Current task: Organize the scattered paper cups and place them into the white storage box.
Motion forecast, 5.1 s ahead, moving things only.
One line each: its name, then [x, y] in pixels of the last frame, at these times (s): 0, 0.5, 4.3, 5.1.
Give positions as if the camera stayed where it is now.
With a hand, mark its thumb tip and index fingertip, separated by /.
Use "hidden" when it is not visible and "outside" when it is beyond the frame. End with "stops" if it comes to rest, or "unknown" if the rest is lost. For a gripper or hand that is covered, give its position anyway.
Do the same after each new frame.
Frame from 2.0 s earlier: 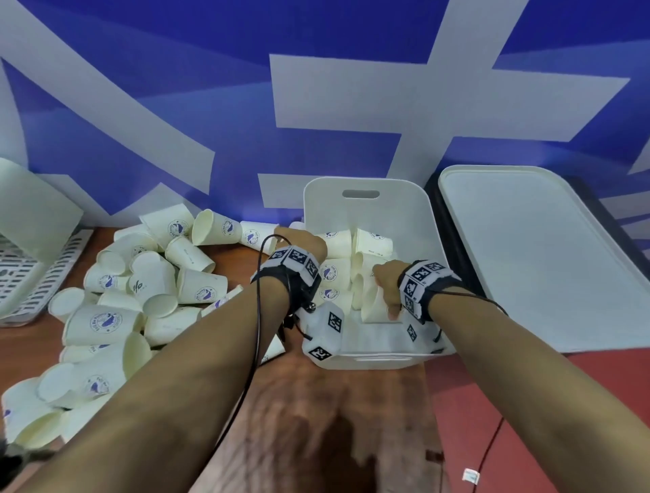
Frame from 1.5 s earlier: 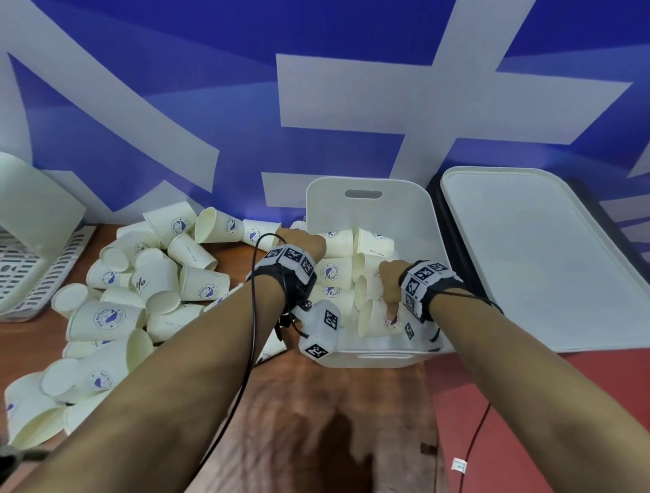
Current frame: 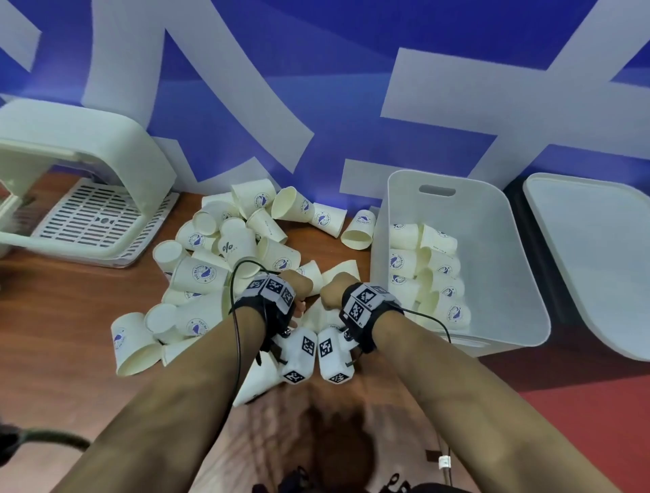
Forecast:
white paper cup with blue logo: hidden [367, 245] [459, 322] [459, 322]
white paper cup with blue logo: hidden [354, 283] [326, 258] [449, 222]

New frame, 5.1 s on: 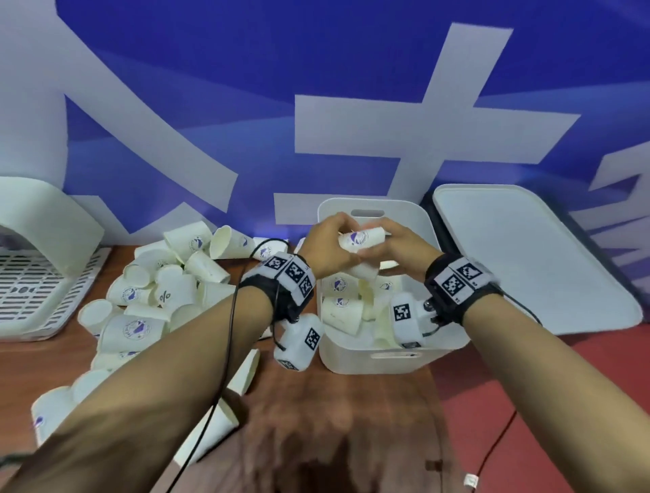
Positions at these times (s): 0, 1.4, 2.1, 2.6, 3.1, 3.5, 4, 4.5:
white paper cup with blue logo: [363, 241] [347, 333] [347, 333] [347, 333] [347, 333] [347, 333] hidden hidden
large white paper cup with blue logo: hidden hidden [252, 321] [248, 314] [290, 254] [361, 239] [356, 328] [352, 340]
left hand: [360, 258]/[357, 232] [319, 273]/[319, 276] [260, 290]/[258, 298] [233, 307]/[247, 293] [295, 276]/[286, 259] [365, 262]/[354, 246] [328, 253]/[320, 221] [324, 263]/[307, 242]
right hand: [359, 255]/[358, 228] [339, 308]/[343, 290] [262, 269]/[267, 269] [256, 295]/[257, 289] [302, 254]/[304, 252] [355, 250]/[361, 230] [366, 327]/[357, 310] [356, 340]/[341, 327]

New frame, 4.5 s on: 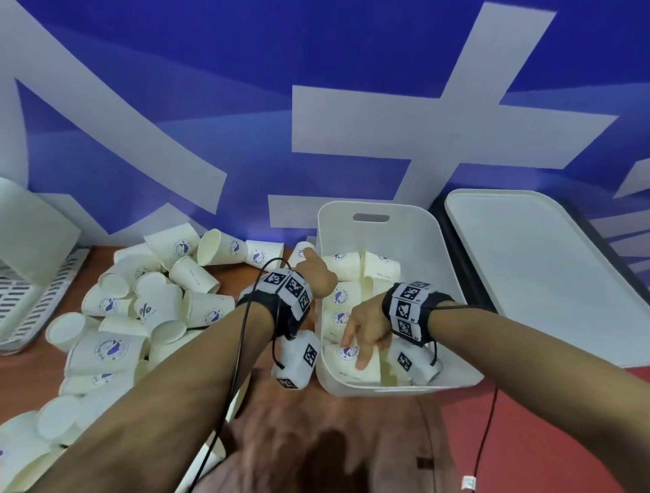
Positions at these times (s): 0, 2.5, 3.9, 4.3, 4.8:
large white paper cup with blue logo: [352, 363] [369, 375] stops
white paper cup with blue logo: [208, 309] [208, 309] [208, 309] [234, 291] [277, 193]
left hand: [323, 275]/[305, 251] [322, 272]/[315, 274] [226, 269]/[231, 260] [231, 284]/[223, 277] [273, 177]/[272, 166]
right hand: [357, 366]/[341, 346] [351, 347]/[346, 343] [234, 307]/[234, 277] [247, 315]/[251, 295] [266, 214]/[278, 193]

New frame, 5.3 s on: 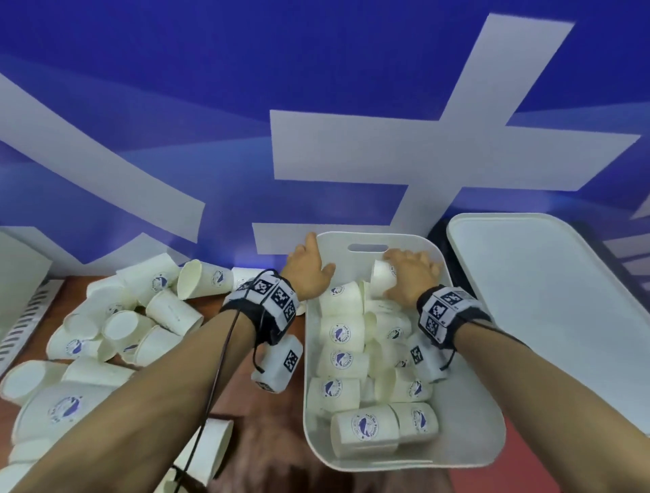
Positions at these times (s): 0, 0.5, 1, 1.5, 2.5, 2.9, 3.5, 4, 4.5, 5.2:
white paper cup with blue logo: [383, 278] [386, 266] [381, 285] [375, 295] [376, 294] [389, 297] [388, 292] [379, 292] [383, 298] [394, 300]
white paper cup with blue logo: [288, 291] [288, 291] [288, 291] [288, 291] [284, 240] [365, 235] [356, 298] hidden hidden hidden
left hand: [333, 264]/[317, 240] [317, 273]/[319, 243] [317, 251]/[309, 253] [281, 272]/[279, 262] [296, 238]/[275, 217] [374, 252]/[353, 216] [346, 288]/[347, 264] [350, 289]/[355, 275] [358, 298]/[358, 267] [239, 256]/[237, 240]
right hand: [386, 291]/[387, 256] [379, 278]/[400, 260] [394, 268]/[393, 299] [395, 260]/[417, 273] [384, 298]/[381, 273] [402, 309]/[407, 273] [394, 296]/[393, 271] [392, 306]/[381, 275] [394, 298]/[396, 264] [286, 257]/[283, 234]

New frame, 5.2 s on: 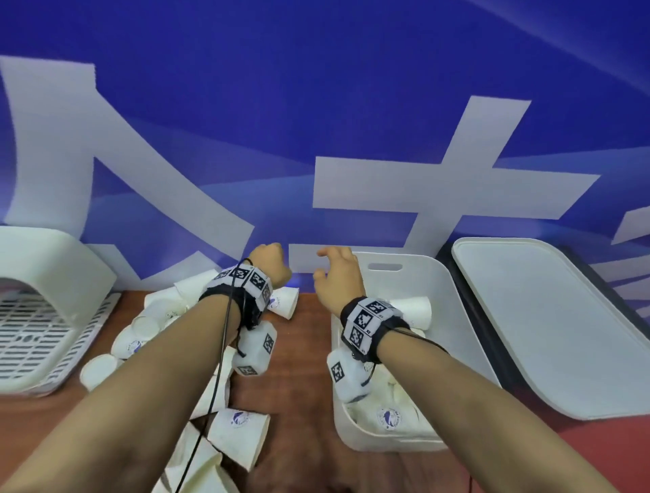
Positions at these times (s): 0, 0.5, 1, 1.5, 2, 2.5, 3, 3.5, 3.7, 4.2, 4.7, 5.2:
white paper cup with blue logo: hidden hidden [257, 295] [260, 288] [266, 247] [358, 245] [366, 272] [371, 292] [370, 296] stops
white paper cup with blue logo: [283, 302] [273, 298] [274, 296] [278, 296] [292, 269] [410, 263] [411, 318] [407, 296] [407, 296] [408, 306] stops
left hand: [282, 269]/[279, 257] [250, 291]/[248, 269] [247, 306]/[251, 286] [255, 299]/[249, 284] [273, 267]/[253, 247] [366, 254]/[343, 235] [384, 349]/[383, 311] [371, 318]/[373, 298] [375, 331]/[369, 286] [390, 347]/[367, 293] [384, 344]/[367, 300] [383, 342]/[368, 300]
right hand: [323, 268]/[319, 250] [277, 295]/[296, 280] [276, 311]/[280, 285] [269, 307]/[285, 289] [277, 264]/[300, 255] [396, 264]/[415, 256] [413, 333]/[410, 303] [404, 333]/[391, 303] [397, 336]/[391, 296] [384, 344]/[395, 299] [380, 351]/[390, 306] [378, 352]/[391, 306]

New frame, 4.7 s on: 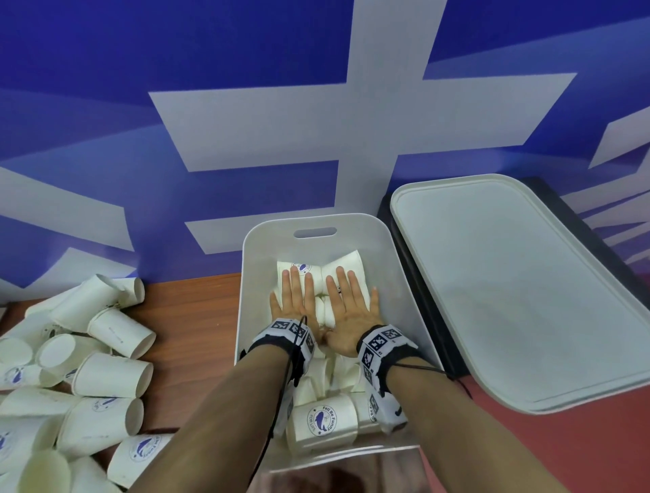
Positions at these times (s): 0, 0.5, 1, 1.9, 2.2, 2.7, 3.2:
white paper cup with blue logo: [85, 302] [85, 302] [85, 302] [85, 302] [90, 299] [97, 293] [114, 290]
left hand: [326, 322]/[303, 275] [325, 321]/[304, 274] [335, 319]/[317, 262] [185, 278]/[183, 247] [99, 303]/[92, 279] [84, 314]/[70, 291] [111, 303]/[88, 290]
right hand: [320, 333]/[330, 279] [316, 335]/[330, 278] [329, 315]/[333, 267] [190, 297]/[185, 251] [127, 307]/[130, 262] [127, 342]/[112, 306] [127, 345]/[138, 310]

